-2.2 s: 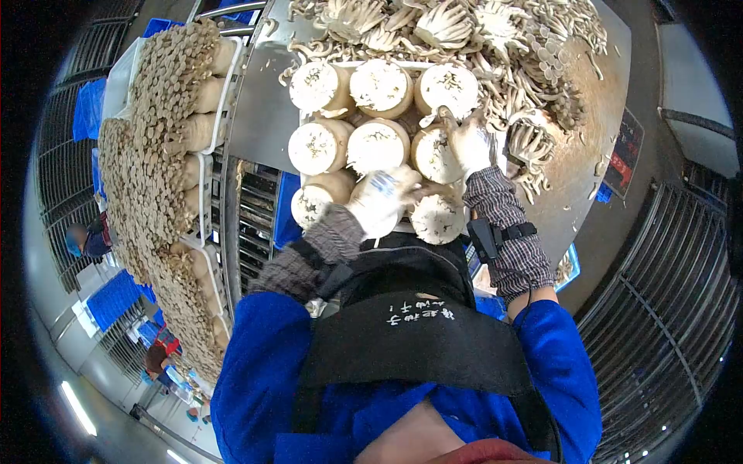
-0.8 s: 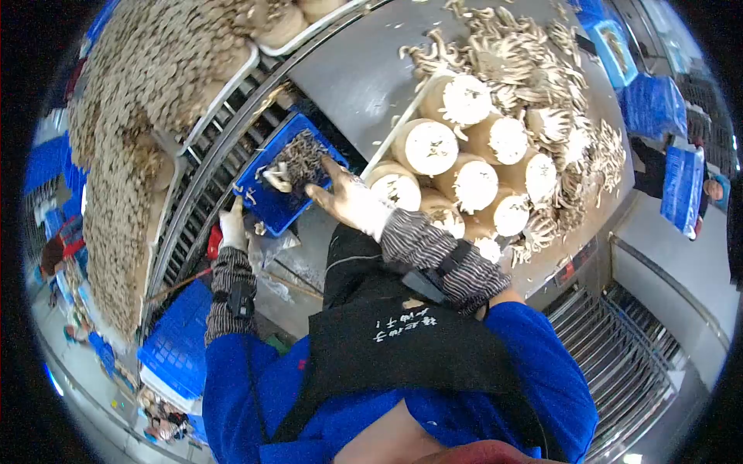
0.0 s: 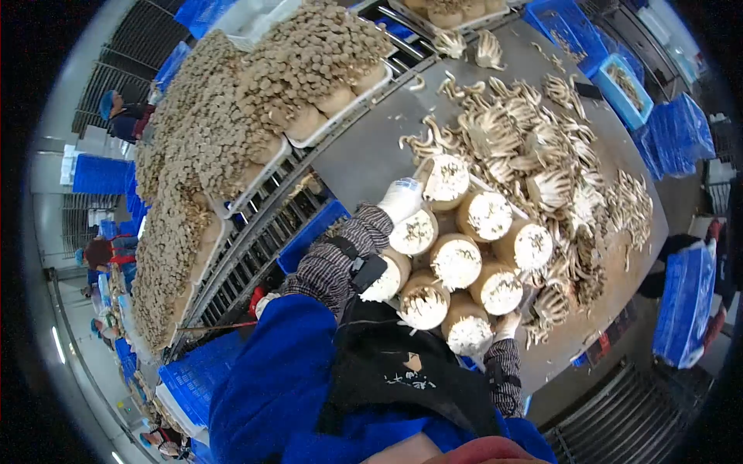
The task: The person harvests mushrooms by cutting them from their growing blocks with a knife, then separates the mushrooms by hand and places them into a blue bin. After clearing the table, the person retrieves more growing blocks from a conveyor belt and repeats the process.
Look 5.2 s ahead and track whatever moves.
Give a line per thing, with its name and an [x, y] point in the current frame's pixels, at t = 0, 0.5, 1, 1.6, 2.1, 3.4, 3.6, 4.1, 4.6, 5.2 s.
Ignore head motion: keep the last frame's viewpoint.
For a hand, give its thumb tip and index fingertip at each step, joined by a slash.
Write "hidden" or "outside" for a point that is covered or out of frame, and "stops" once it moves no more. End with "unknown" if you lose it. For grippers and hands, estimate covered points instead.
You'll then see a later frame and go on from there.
white tray of mushroom growing bottles: [456, 260] [446, 261] [302, 283] [292, 258] [272, 206] hidden hidden hidden hidden hidden
small pale mushroom cluster: [449, 43] [449, 43] [449, 43] [449, 43] [449, 43] [449, 43] [449, 43] [449, 43] [479, 44] [542, 100]
long-stemmed mushroom cluster: [489, 50] [489, 50] [489, 50] [489, 50] [489, 50] [489, 50] [489, 50] [489, 50] [497, 55] [554, 107]
left hand: [421, 195]/[420, 178] [381, 226]/[379, 228] [295, 282]/[306, 279] [266, 274]/[272, 269] [310, 283]/[311, 281] [285, 276]/[287, 273] [301, 230]/[295, 218] [412, 89]/[396, 72] [476, 42]/[479, 37] [531, 108]/[536, 100]
right hand: [509, 299]/[508, 293] [527, 299]/[522, 287] [368, 299]/[375, 297] [329, 222]/[332, 222] [310, 285]/[315, 271] [311, 269]/[321, 256] [362, 259]/[373, 247] [450, 204]/[461, 186] [455, 202]/[463, 183] [457, 195]/[467, 176]

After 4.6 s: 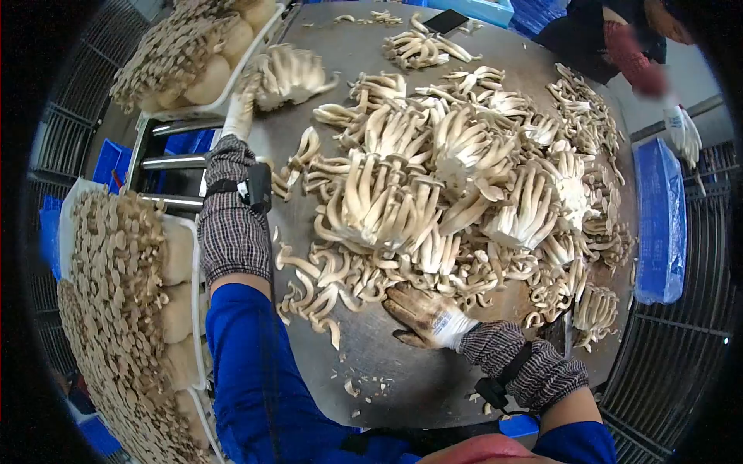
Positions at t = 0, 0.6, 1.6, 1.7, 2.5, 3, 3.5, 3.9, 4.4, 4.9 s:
cleaver with wooden handle: [560, 334] [560, 334] [560, 334] [560, 334] [560, 334] [560, 334] [560, 334] [560, 334] [560, 334] [556, 349]
small pale mushroom cluster: [265, 81] [408, 84] hidden hidden hidden hidden hidden hidden hidden hidden
long-stemmed mushroom cluster: [297, 74] [435, 81] hidden hidden hidden hidden hidden hidden hidden hidden
left hand: [255, 85]/[255, 74] [403, 115]/[401, 94] [271, 428]/[252, 416] [269, 456]/[259, 450] outside outside outside outside outside [515, 422]/[515, 407]
right hand: [406, 335]/[396, 303] [402, 335]/[395, 302] [428, 295]/[425, 274] [421, 313]/[419, 292] [363, 414]/[357, 406] [363, 410]/[362, 388] outside outside/[482, 460] [523, 443]/[532, 435] [557, 397]/[566, 383]

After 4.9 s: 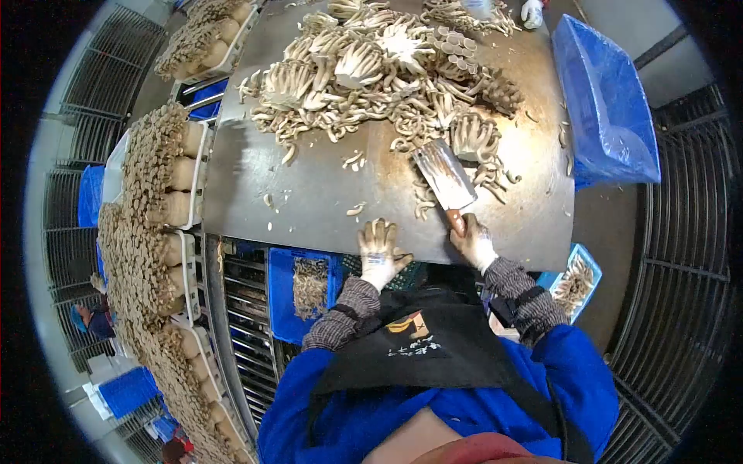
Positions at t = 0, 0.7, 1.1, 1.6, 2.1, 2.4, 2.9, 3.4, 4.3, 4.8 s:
cleaver with wooden handle: [446, 181] [387, 215] [377, 194] stops
brown-capped mushroom cluster: [474, 137] [474, 137] [474, 137] [473, 136] [477, 136] [475, 138] [474, 134] [471, 129] [441, 134] [459, 126]
left hand: [408, 258]/[393, 226] [398, 146]/[397, 140] [386, 163]/[383, 156] [275, 229]/[261, 226] [487, 150]/[457, 121] [472, 148]/[456, 132] [486, 148]/[465, 122] [480, 127]/[461, 115] [422, 133]/[438, 129] [470, 155]/[444, 116]
right hand: [454, 233]/[465, 220] [415, 243]/[415, 229] [448, 192]/[448, 178] [482, 138]/[490, 137] [483, 162]/[500, 152] [477, 161]/[477, 157] [507, 182]/[504, 185] [486, 161]/[490, 154] [571, 208]/[573, 219] [488, 143]/[489, 128]

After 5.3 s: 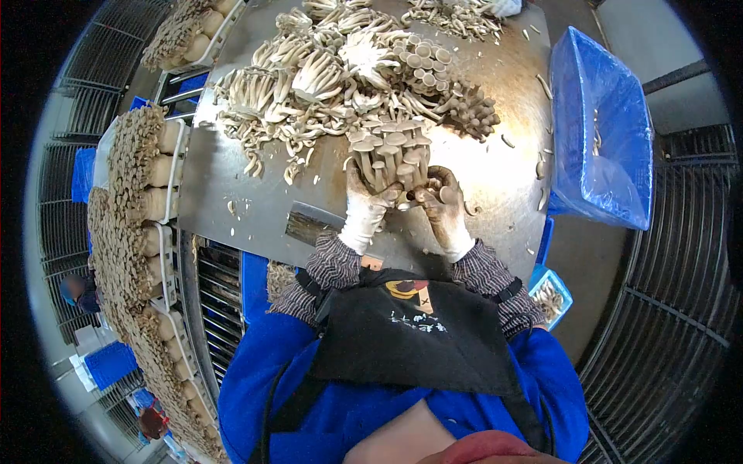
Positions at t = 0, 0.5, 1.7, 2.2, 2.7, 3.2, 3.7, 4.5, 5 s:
brown-capped mushroom cluster: [390, 154] [384, 161] [448, 164] [450, 164] [450, 164] [454, 157] [394, 162] [383, 159] [378, 168]
left hand: [401, 186]/[367, 148] [382, 174]/[368, 152] [369, 187]/[374, 177] [379, 179]/[386, 191] [396, 191]/[394, 201] [377, 157]/[393, 162] [394, 170]/[403, 168] [397, 189]/[386, 159] [391, 187]/[384, 163]
right hand: [417, 189]/[424, 172] [404, 190]/[411, 171] [436, 186]/[436, 176] [405, 194]/[408, 183] [404, 188]/[401, 180] [446, 173]/[475, 158] [420, 180]/[427, 160] [428, 175]/[418, 176] [420, 182]/[418, 179]

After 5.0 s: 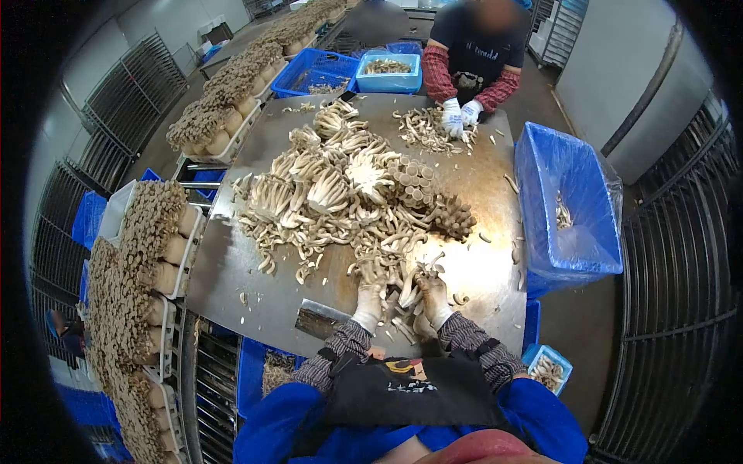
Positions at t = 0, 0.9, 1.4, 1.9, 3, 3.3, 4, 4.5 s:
brown-capped mushroom cluster: [381, 268] [384, 268] [390, 275] [403, 287] [383, 279] [386, 269] hidden hidden
bunch of loose mushrooms: hidden hidden hidden hidden hidden hidden [398, 275] [382, 276]
left hand: [392, 283]/[384, 265] [391, 283]/[380, 266] [391, 282]/[392, 272] [389, 298]/[399, 289] [381, 279]/[383, 276] [394, 282]/[395, 278] [367, 278]/[373, 275] [356, 272]/[349, 262]
right hand: [415, 277]/[413, 276] [401, 302]/[402, 276] [414, 281]/[408, 275] [412, 288]/[404, 279] [393, 282]/[390, 275] [391, 281]/[390, 270] [437, 256]/[431, 262] [398, 274]/[408, 266]

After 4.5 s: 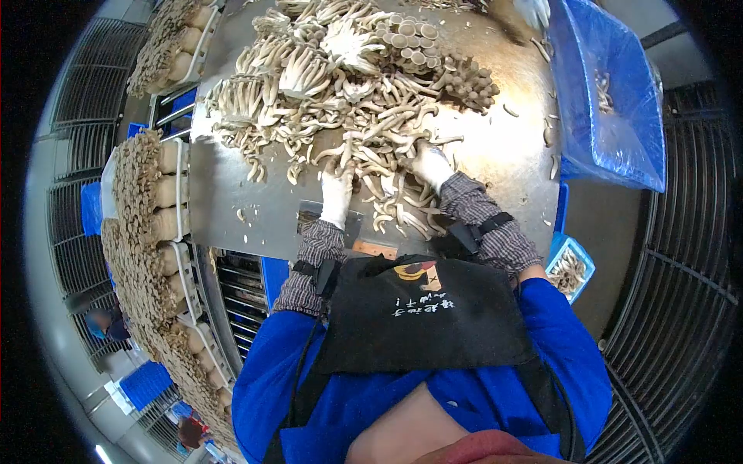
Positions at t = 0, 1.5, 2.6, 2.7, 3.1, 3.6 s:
bunch of loose mushrooms: [383, 162] [385, 171] [395, 166] [396, 166] [407, 171] [395, 172]
left hand: [350, 163]/[342, 151] [369, 166]/[366, 163] [402, 176]/[402, 162] [401, 176]/[402, 164] [349, 150]/[340, 142] [364, 165]/[359, 156]
right hand: [403, 159]/[416, 146] [405, 159]/[409, 154] [403, 164]/[401, 159] [405, 170]/[403, 162] [455, 138]/[467, 126] [423, 165]/[434, 139]

